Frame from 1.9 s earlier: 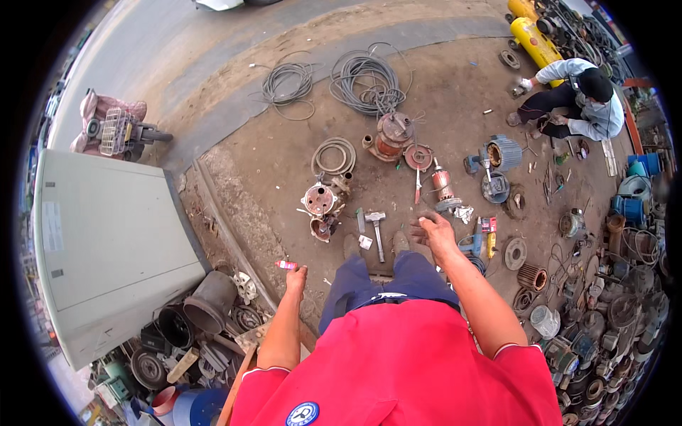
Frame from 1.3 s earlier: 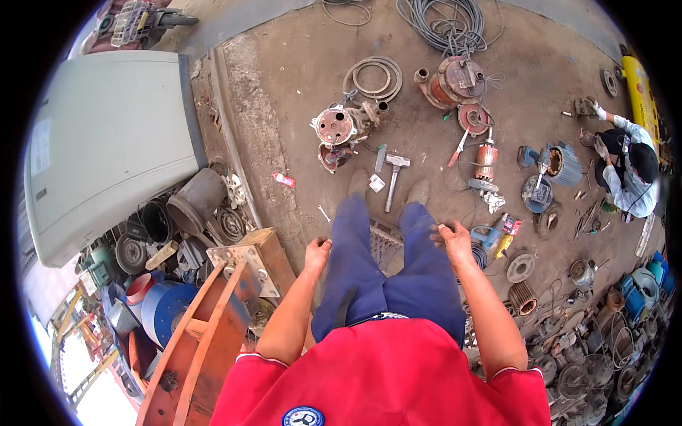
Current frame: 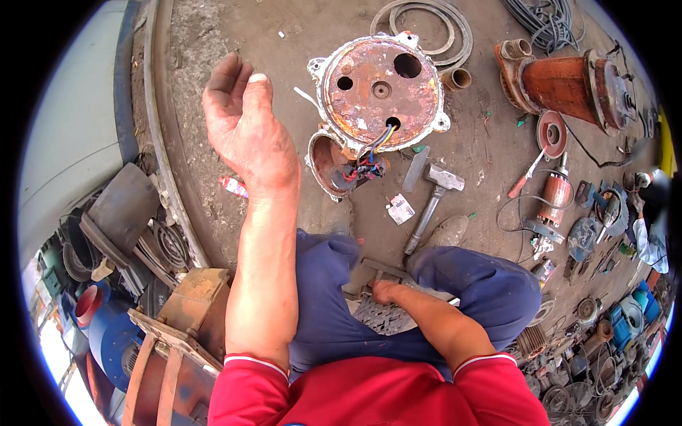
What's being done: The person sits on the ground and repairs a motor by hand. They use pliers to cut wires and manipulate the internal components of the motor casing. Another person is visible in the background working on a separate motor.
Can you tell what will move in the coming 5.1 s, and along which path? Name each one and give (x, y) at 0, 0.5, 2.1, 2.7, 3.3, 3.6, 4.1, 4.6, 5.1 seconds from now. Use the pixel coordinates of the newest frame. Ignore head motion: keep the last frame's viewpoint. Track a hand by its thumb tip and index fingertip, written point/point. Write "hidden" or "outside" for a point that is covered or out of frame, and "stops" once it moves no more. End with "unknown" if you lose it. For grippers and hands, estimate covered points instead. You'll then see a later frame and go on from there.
small folding stool: (386, 304) (379, 277) hidden hidden hidden hidden hidden hidden hidden
left hand: (259, 77)/(234, 60) (162, 179)/(125, 142) (500, 232)/(508, 200) (563, 97)/(554, 50) (560, 78)/(567, 42) (562, 85)/(567, 44) (566, 93)/(571, 55) (551, 89)/(543, 34) (295, 127)/(276, 107)
right hand: (375, 298)/(372, 292) (358, 254)/(358, 251) (475, 272)/(478, 257) (487, 271)/(493, 255) (480, 262)/(487, 243) (484, 259)/(486, 243) (482, 263)/(485, 250) (466, 276)/(473, 264) (479, 275)/(489, 255)

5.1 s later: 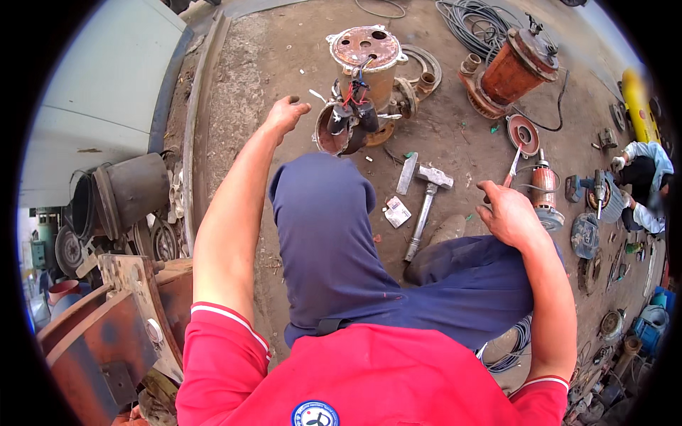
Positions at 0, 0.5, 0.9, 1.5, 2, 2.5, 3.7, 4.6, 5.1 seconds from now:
dark gray capacitor with red wires: (339, 117) (339, 117) (339, 117) (347, 119) (347, 120) (347, 121) (337, 132) (342, 140) (335, 129)
black capacitor with white smears: (368, 115) (368, 115) (372, 132) (365, 130) (370, 131) (369, 132) (367, 129) (368, 130) (364, 123)
left hand: (312, 105)/(299, 100) (327, 132)/(337, 139) (324, 135)/(334, 138) (336, 119)/(337, 104) (355, 122)/(358, 107) (343, 124)/(338, 108) (331, 125)/(345, 125) (330, 124)/(344, 125) (334, 121)/(346, 116)
right hand: (483, 211)/(485, 189) (393, 151)/(403, 125) (364, 137)/(376, 122) (359, 139)/(366, 120) (368, 140)/(370, 124) (376, 136)/(369, 129) (375, 131)/(365, 122) (362, 123)/(360, 127) (377, 113)/(357, 116)

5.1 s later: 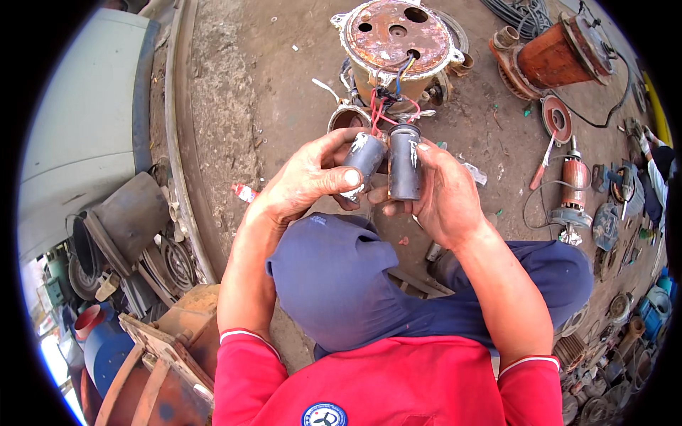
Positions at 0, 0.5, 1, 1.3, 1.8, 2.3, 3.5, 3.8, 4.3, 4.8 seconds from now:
dark gray capacitor with red wires: (360, 164) (340, 166) (354, 174) (351, 172) (350, 175) (337, 171) (348, 163) (341, 160) (330, 165) (352, 133)
black capacitor with white smears: (404, 163) (407, 167) (401, 169) (401, 168) (389, 185) (381, 196) (376, 181) (372, 175) (363, 189) (391, 147)
left hand: (363, 172)/(371, 137) (337, 142)/(358, 148) (349, 163)/(368, 147) (337, 154)/(369, 148) (339, 159)/(363, 148) (332, 165)/(355, 138) (357, 97)/(360, 97) (345, 96)/(348, 99) (339, 109)/(348, 110) (367, 111)/(366, 103)
right hand: (421, 145)/(389, 141) (422, 142)/(401, 142) (413, 147)/(399, 142) (416, 148)/(401, 141) (395, 169)/(394, 153) (383, 182)/(387, 163) (378, 173)/(377, 143) (383, 156)/(373, 140) (371, 173)/(364, 151) (399, 131)/(397, 112)

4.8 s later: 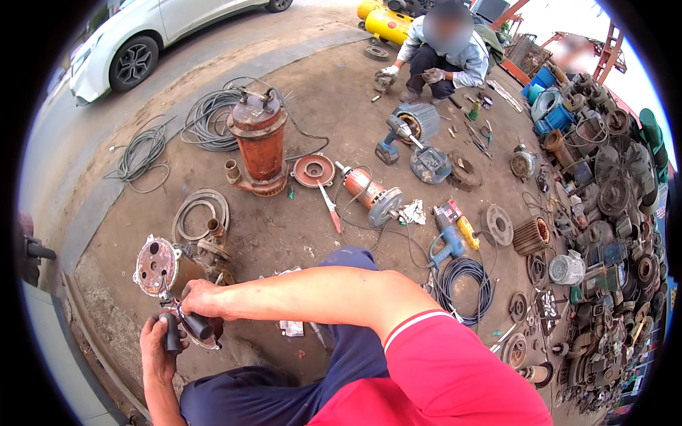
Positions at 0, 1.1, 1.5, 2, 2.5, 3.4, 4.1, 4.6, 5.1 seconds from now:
dark gray capacitor with red wires: (170, 332) (176, 344) (185, 345) stops
black capacitor with white smears: (195, 323) (203, 334) (211, 318) (202, 329) stops
left hand: (163, 320)/(168, 314) (167, 340)/(166, 331) (179, 343)/(184, 334) (177, 346)/(177, 332) (173, 345)/(172, 332) (181, 346)/(177, 332) (180, 342)/(179, 332) stops
right hand: (185, 315)/(186, 304) (189, 325)/(190, 323) (201, 316)/(197, 309) (200, 330)/(192, 312) (193, 333)/(188, 318) (199, 331)/(194, 316) (198, 330)/(194, 316) (192, 330)/(195, 323) (191, 328)/(196, 329)

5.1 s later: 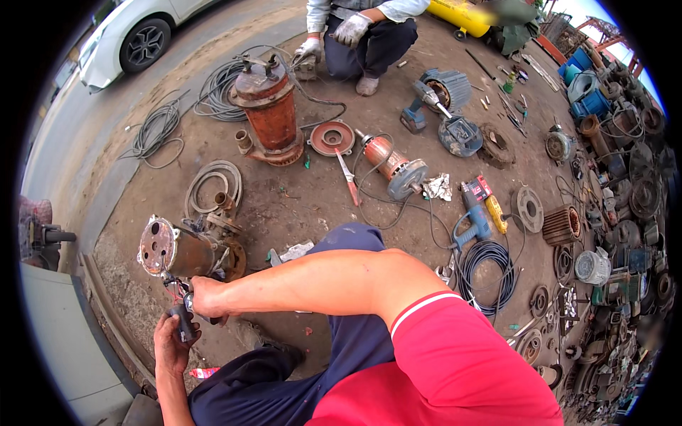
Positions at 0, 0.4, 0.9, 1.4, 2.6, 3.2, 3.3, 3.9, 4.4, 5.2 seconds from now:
right hand: (192, 305)/(198, 305) (193, 305)/(197, 300) (202, 307)/(202, 291) (203, 309)/(202, 292) (207, 307)/(206, 287) (207, 302)/(206, 283) (207, 302)/(206, 282) (206, 308)/(205, 290) (205, 308)/(203, 288) (207, 303)/(206, 282)

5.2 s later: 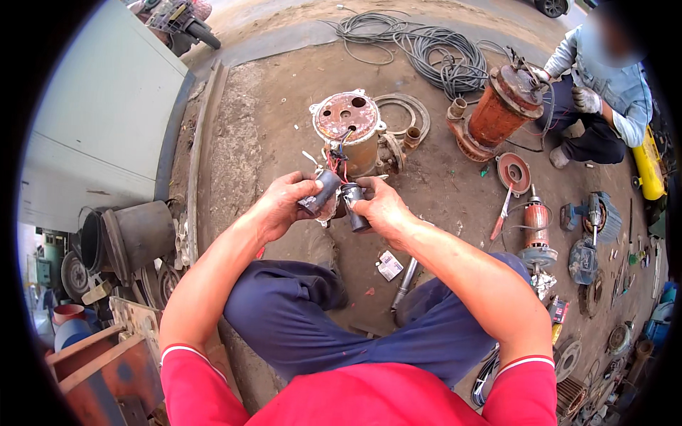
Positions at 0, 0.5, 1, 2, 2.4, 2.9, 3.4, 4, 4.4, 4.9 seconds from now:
dark gray capacitor with red wires: (320, 192) (338, 208) (323, 203) (327, 193) (329, 190) (332, 193) (333, 189) (332, 188) (335, 190) (325, 196)
black capacitor with white smears: (355, 208) (357, 200) (349, 190) stops
left hand: (319, 182)/(322, 182) (333, 195)/(334, 191) (330, 203)/(330, 190) (324, 187)/(323, 176) (319, 184)/(319, 172) (317, 183)/(318, 171) (325, 188)/(330, 179) (339, 196)/(343, 190) (336, 188)/(341, 182) (320, 183)/(318, 169)
right hand: (350, 204)/(357, 185) (355, 188)/(353, 185) (363, 185)/(379, 165) (465, 72)/(465, 56) (485, 88)/(494, 81) (506, 109)/(513, 100) (349, 235)/(344, 213) (368, 231)/(361, 207) (372, 229)/(366, 206) (376, 244)/(369, 219)

